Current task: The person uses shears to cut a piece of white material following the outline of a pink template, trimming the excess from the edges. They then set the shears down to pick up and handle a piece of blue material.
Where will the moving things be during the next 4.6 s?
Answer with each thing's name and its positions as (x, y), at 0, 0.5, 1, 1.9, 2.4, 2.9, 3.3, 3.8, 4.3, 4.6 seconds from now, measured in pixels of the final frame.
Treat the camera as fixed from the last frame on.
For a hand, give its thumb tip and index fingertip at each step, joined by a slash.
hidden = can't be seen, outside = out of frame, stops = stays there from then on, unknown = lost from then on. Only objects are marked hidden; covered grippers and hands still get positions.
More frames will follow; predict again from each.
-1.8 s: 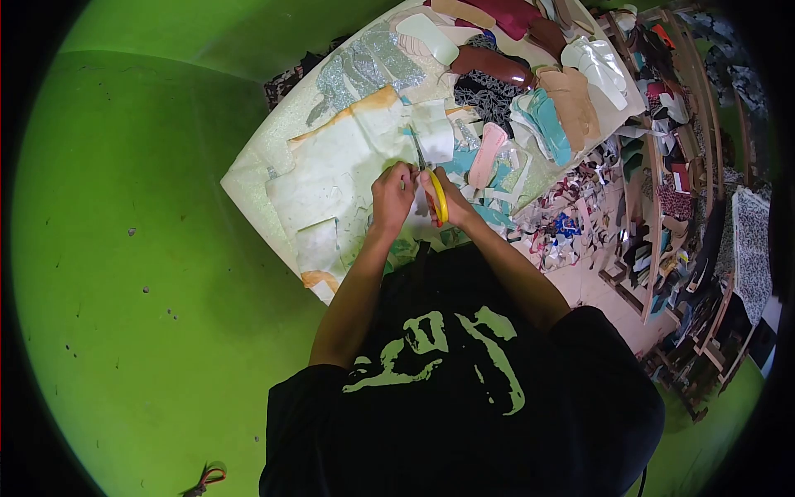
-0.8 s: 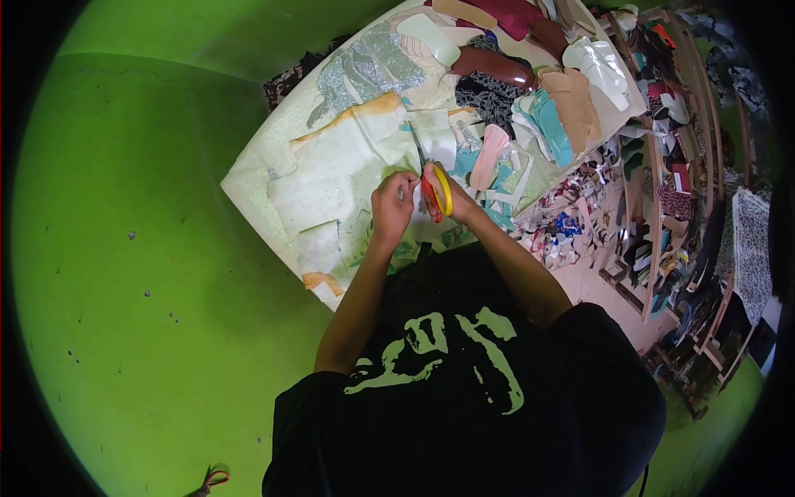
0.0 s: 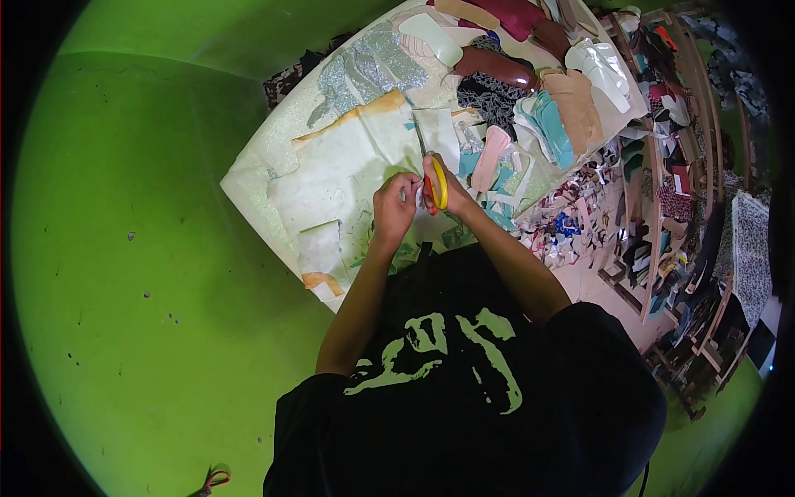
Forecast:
shears with yellow and red handles: (431, 169) (431, 162) (431, 158) (428, 146) (464, 153) (518, 123) (524, 131) stops
pink insole template: (491, 158) (491, 158) (491, 158) (491, 158) (491, 158) (491, 158) (494, 161) (454, 213) (414, 267) (391, 269)
small piece of white material: (437, 135) (437, 135) (437, 135) (437, 135) (437, 135) (437, 135) (448, 139) (440, 223) (400, 286) (379, 288)
left hand: (415, 183)/(406, 190) (415, 183)/(406, 190) (415, 181)/(406, 189) (412, 181)/(403, 189) (391, 181)/(396, 173) (433, 157)/(417, 161) (440, 160)/(429, 168) (433, 235)/(437, 205) (406, 307)/(389, 248) (388, 298)/(367, 250)
right hand: (424, 156)/(423, 170) (423, 148)/(424, 159) (421, 141)/(423, 154) (416, 132)/(423, 147) (452, 143)/(466, 142) (519, 149)/(526, 126) (503, 141)/(506, 137) (461, 191)/(464, 191) (403, 246)/(409, 243) (383, 245)/(386, 232)

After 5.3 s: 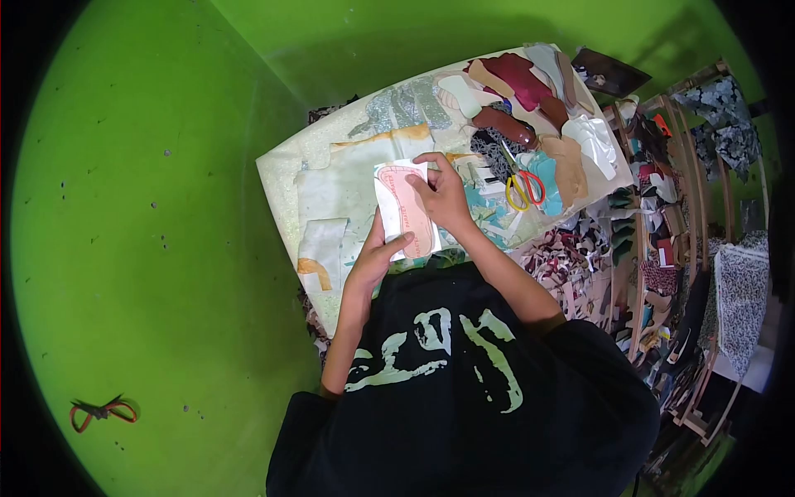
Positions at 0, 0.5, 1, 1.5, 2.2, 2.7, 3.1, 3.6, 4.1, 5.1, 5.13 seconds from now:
shears with yellow and red handles: (520, 180) (520, 180) (520, 180) (520, 180) (520, 180) (520, 180) (517, 178) (470, 239) (406, 304) (450, 309) (455, 307)
pink insole template: (409, 211) (453, 177) (439, 174) (411, 204) (380, 281) (393, 228) (404, 208) (358, 212) (294, 257) (350, 253) (357, 251)
small piece of white material: (401, 211) (434, 184) (422, 184) (399, 206) (377, 270) (383, 231) (395, 218) (354, 221) (303, 252) (351, 247) (356, 245)
left hand: (412, 237)/(394, 198) (461, 234)/(431, 178) (456, 231)/(424, 188) (418, 239)/(411, 216) (392, 307)/(371, 242) (412, 261)/(360, 214) (430, 236)/(363, 208) (403, 223)/(313, 232) (348, 267)/(272, 252) (396, 269)/(328, 230) (402, 269)/(333, 229)
right hand: (411, 180)/(416, 165) (444, 156)/(447, 147) (427, 152)/(428, 136) (401, 168)/(406, 145) (389, 236)/(394, 226) (499, 210)/(508, 199) (523, 194)/(525, 172) (484, 255)/(459, 236) (397, 349)/(405, 299) (441, 334)/(450, 311) (448, 332)/(457, 309)

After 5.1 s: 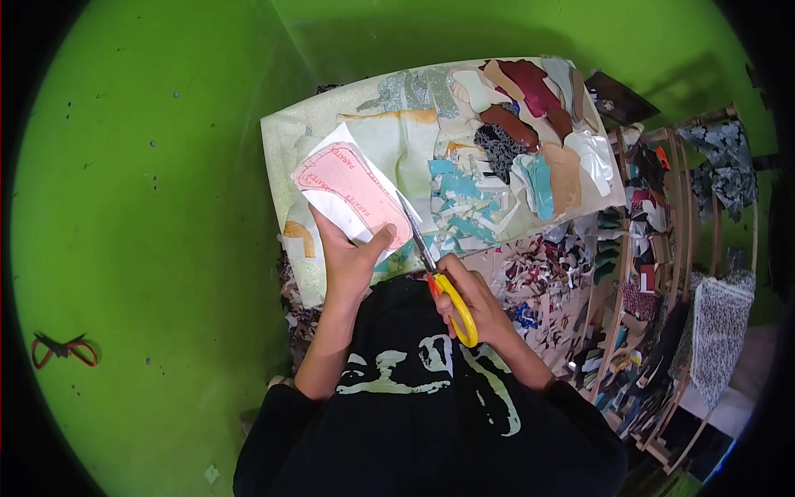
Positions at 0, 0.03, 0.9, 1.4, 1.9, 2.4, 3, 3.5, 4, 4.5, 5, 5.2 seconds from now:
shears with yellow and red handles: (439, 280) (445, 278) (506, 261) (489, 256) (475, 254) (412, 252) (371, 316) (441, 284) (520, 238) (521, 244) (479, 266) (436, 290)
pink insole template: (354, 195) (359, 195) (415, 221) (415, 228) (387, 228) (347, 247) (334, 258) (388, 240) (465, 224) (465, 246) (405, 280) (360, 299)
small piece of white material: (352, 198) (356, 197) (410, 231) (407, 241) (380, 240) (340, 247) (319, 238) (377, 221) (457, 211) (451, 238) (390, 268) (347, 287)
left hand: (393, 227)/(330, 180) (398, 227)/(335, 179) (459, 248)/(378, 208) (455, 255)/(377, 217) (428, 253)/(360, 219) (351, 243)/(332, 221) (335, 243)/(326, 219) (396, 225)/(390, 202) (476, 215)/(468, 196) (475, 234)/(457, 214) (417, 267)/(404, 235) (373, 292)/(368, 258)
right hand: (429, 299)/(440, 280) (437, 298)/(447, 279) (508, 279)/(500, 259) (486, 272)/(480, 253) (480, 275)/(459, 255) (391, 274)/(395, 244) (360, 346)/(389, 304) (415, 315)/(445, 276) (497, 273)/(512, 235) (511, 286)/(513, 236) (472, 314)/(477, 249) (435, 337)/(447, 269)

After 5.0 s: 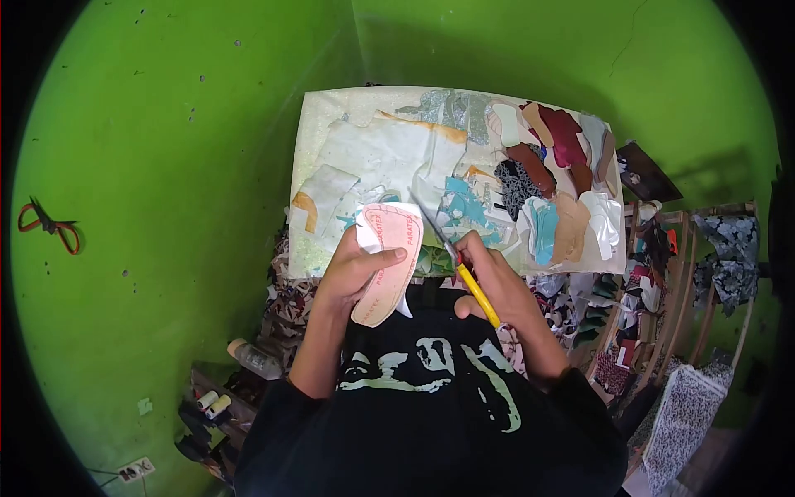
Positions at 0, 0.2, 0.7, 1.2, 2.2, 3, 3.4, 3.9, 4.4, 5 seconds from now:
shears with yellow and red handles: (461, 267) (420, 274) (337, 284) (336, 285) (491, 219) (423, 160) (361, 268) (377, 257) (482, 244) (494, 247)
pink insole template: (389, 262) (343, 267) (266, 274) (270, 272) (428, 247) (373, 221) (298, 185) (323, 178) (405, 168) (420, 166)
small piece of white material: (379, 247) (335, 252) (260, 256) (267, 252) (410, 227) (388, 238) (318, 175) (345, 165) (424, 154) (442, 157)
left hand: (403, 253)/(401, 223) (357, 262)/(362, 233) (276, 276)/(290, 237) (281, 276)/(301, 241) (441, 234)/(438, 211) (367, 254)/(375, 216) (321, 203)/(315, 168) (354, 192)/(340, 157) (437, 183)/(408, 153) (446, 189)/(402, 138)
right hand: (441, 313)/(464, 256) (400, 324)/(430, 264) (325, 347)/(354, 269) (321, 349)/(353, 269) (461, 276)/(473, 208) (391, 181)/(425, 158) (325, 294)/(371, 260) (355, 273)/(384, 268) (464, 273)/(482, 244) (488, 283)/(497, 245)

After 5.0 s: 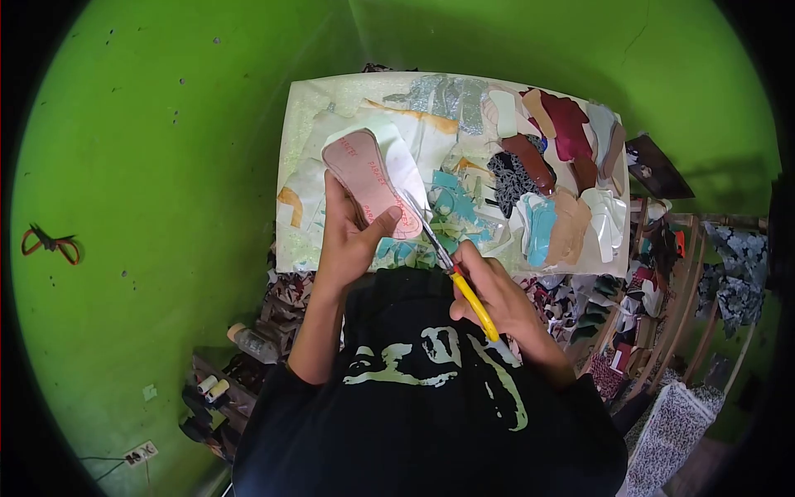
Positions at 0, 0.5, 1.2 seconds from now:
shears with yellow and red handles: (453, 272) (371, 286) (293, 287)
pink insole template: (370, 184) (307, 195) (270, 220)
small piece of white material: (395, 171) (332, 184) (291, 211)
left hand: (398, 209)/(352, 152) (324, 221)/(296, 154) (263, 254)/(285, 199)
right hand: (439, 314)/(461, 266) (350, 324)/(382, 281) (268, 302)/(309, 281)

